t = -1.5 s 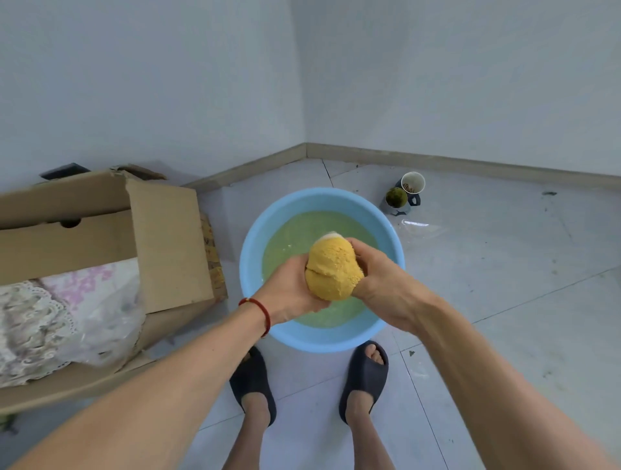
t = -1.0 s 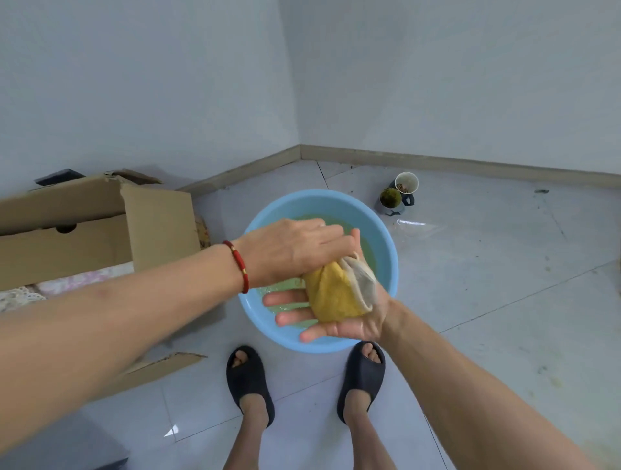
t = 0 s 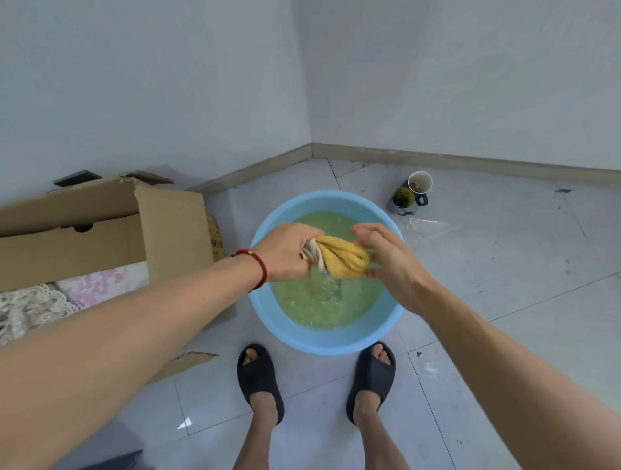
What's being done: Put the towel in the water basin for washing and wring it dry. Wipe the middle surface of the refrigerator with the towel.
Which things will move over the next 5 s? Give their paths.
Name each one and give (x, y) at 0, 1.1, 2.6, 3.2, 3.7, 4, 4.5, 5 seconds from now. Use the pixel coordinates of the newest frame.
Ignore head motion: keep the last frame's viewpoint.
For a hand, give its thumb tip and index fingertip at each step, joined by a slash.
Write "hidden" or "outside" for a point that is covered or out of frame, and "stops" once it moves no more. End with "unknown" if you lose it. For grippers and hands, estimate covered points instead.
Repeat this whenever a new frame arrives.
yellow towel with white trim: (335, 256) (337, 280) (328, 264) (300, 305) hidden hidden hidden hidden
left hand: (305, 256)/(311, 258) (311, 266)/(319, 262) (330, 309)/(331, 299) (274, 333)/(294, 185) unknown
right hand: (353, 232)/(348, 233) (327, 275)/(333, 248) (354, 255)/(340, 245) unknown

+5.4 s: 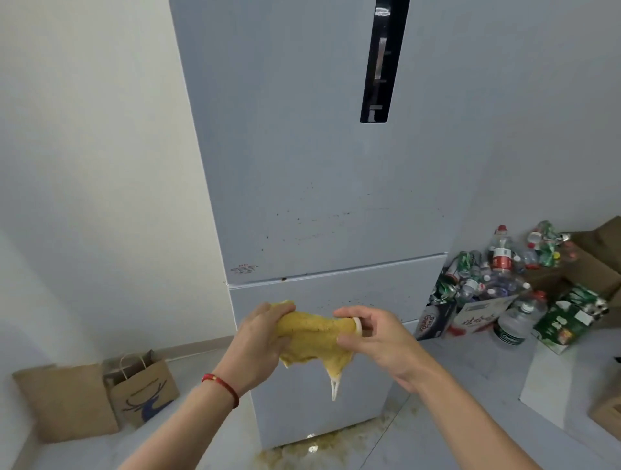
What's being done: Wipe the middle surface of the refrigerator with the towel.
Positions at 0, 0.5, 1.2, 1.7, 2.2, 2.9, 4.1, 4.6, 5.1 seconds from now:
yellow towel with white trim: (315, 339) (388, 235) (317, 135) (307, 154) (249, 163) (256, 173) (411, 202) (450, 197) (279, 217)
left hand: (286, 337)/(296, 307) (390, 206)/(387, 212) (220, 198)/(233, 177) (198, 141)/(209, 129) (173, 133)/(207, 133) (200, 174)/(209, 174) (286, 218)/(291, 191) (267, 227)/(274, 199) (204, 235)/(193, 213)
right hand: (337, 343)/(333, 319) (417, 223)/(414, 223) (296, 140)/(315, 97) (284, 178)/(287, 130) (226, 187)/(222, 145) (242, 198)/(220, 164) (394, 191)/(427, 179) (452, 189)/(476, 194) (267, 239)/(262, 205)

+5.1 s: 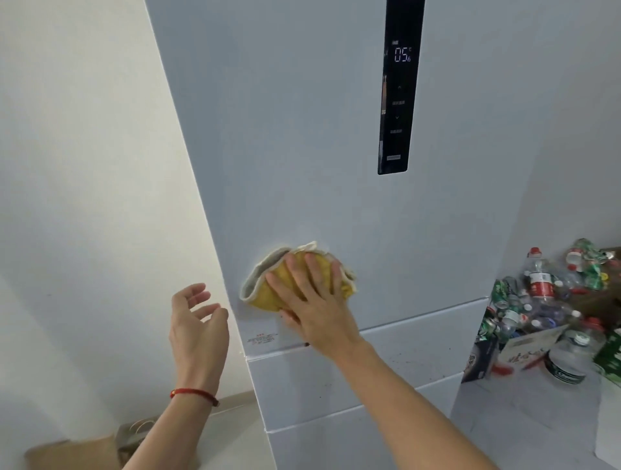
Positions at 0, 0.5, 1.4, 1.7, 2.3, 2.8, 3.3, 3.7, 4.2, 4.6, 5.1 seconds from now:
yellow towel with white trim: (296, 279) (269, 294) (275, 331) (313, 324) (349, 330) (314, 334) (245, 349) (330, 307) (463, 284) (368, 312) (475, 268)
left hand: (216, 310)/(203, 287) (188, 303)/(200, 295) (175, 314)/(191, 310) (181, 326)/(195, 321) (215, 332)/(227, 326) (204, 334)/(215, 328) (186, 339)/(197, 333) (204, 335)/(214, 337) (328, 322)/(334, 316) (303, 341)/(308, 332) (300, 354)/(304, 343)
right hand: (285, 304)/(277, 268) (242, 308)/(257, 271) (268, 334)/(309, 326) (312, 328)/(340, 319) (360, 344)/(352, 332) (320, 331)/(337, 321) (231, 364)/(240, 321) (310, 310)/(321, 277) (458, 282)/(485, 262) (360, 307)/(391, 292) (475, 265)/(500, 255)

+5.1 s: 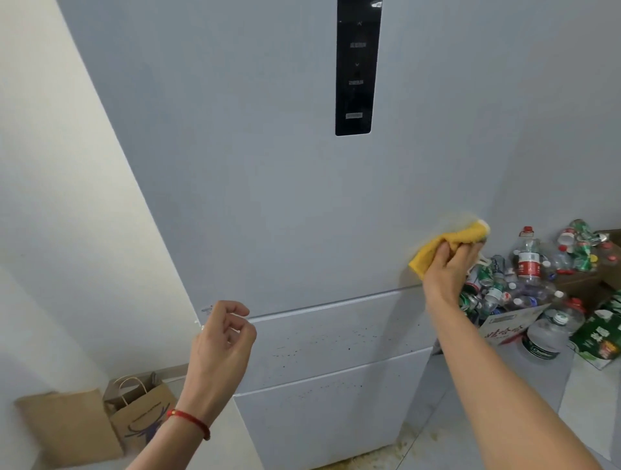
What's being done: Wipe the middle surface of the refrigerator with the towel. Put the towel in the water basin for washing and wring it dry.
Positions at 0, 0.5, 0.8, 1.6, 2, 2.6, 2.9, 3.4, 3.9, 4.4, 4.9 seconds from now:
yellow towel with white trim: (447, 245) (226, 290) (163, 386) hidden hidden outside outside outside outside outside outside
left hand: (247, 327)/(250, 316) (179, 338)/(181, 324) (129, 386)/(146, 395) unknown
right hand: (447, 241)/(476, 232) (221, 304)/(215, 274) (161, 358)/(156, 352) unknown

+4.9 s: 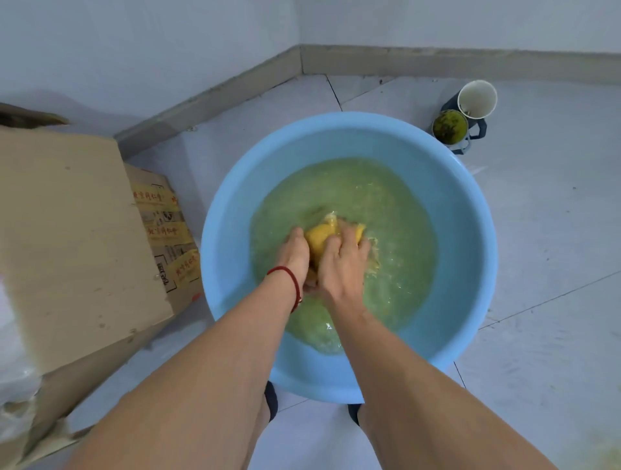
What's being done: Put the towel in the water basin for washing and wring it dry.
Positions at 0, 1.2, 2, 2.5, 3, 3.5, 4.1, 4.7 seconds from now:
yellow towel with white trim: (324, 242) (340, 261) (383, 312) (423, 373) (355, 310) (372, 332) (371, 341) (439, 426)
left hand: (300, 228)/(318, 246) (327, 222)/(339, 237) (362, 405)/(383, 267) (372, 289)/(414, 280) (360, 356)/(355, 350) (344, 367)/(352, 360) (334, 373)/(373, 293) (418, 287)/(400, 293)
right hand: (336, 235)/(332, 223) (348, 208)/(349, 229) (389, 355)/(387, 252) (529, 289)/(311, 335) (383, 304)/(376, 271) (396, 388)/(363, 282) (315, 366)/(320, 365) (498, 467)/(289, 400)

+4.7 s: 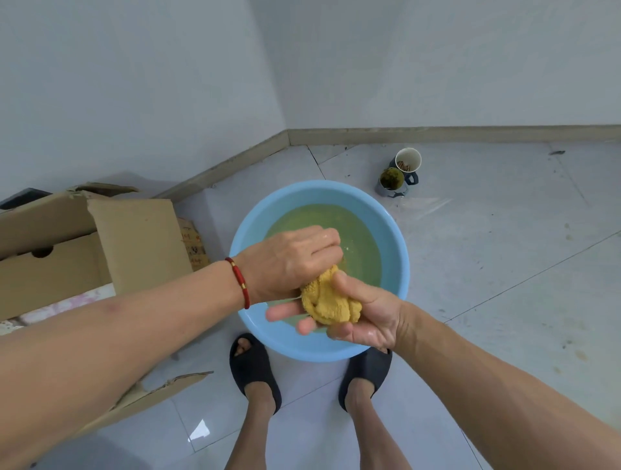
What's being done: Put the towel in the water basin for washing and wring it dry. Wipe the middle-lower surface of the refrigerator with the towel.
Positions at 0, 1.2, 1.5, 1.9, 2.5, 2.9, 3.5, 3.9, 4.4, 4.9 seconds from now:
yellow towel with white trim: (330, 298) (332, 293) (308, 284) (314, 271) (271, 277) hidden hidden hidden hidden hidden
left hand: (329, 259)/(323, 262) (294, 276)/(315, 266) (278, 257)/(296, 265) (291, 282)/(291, 285) (295, 319)/(286, 277) unknown
right hand: (320, 276)/(280, 290) (330, 257)/(309, 281) (289, 314)/(299, 310) (331, 259)/(329, 250) (292, 336)/(308, 256) unknown

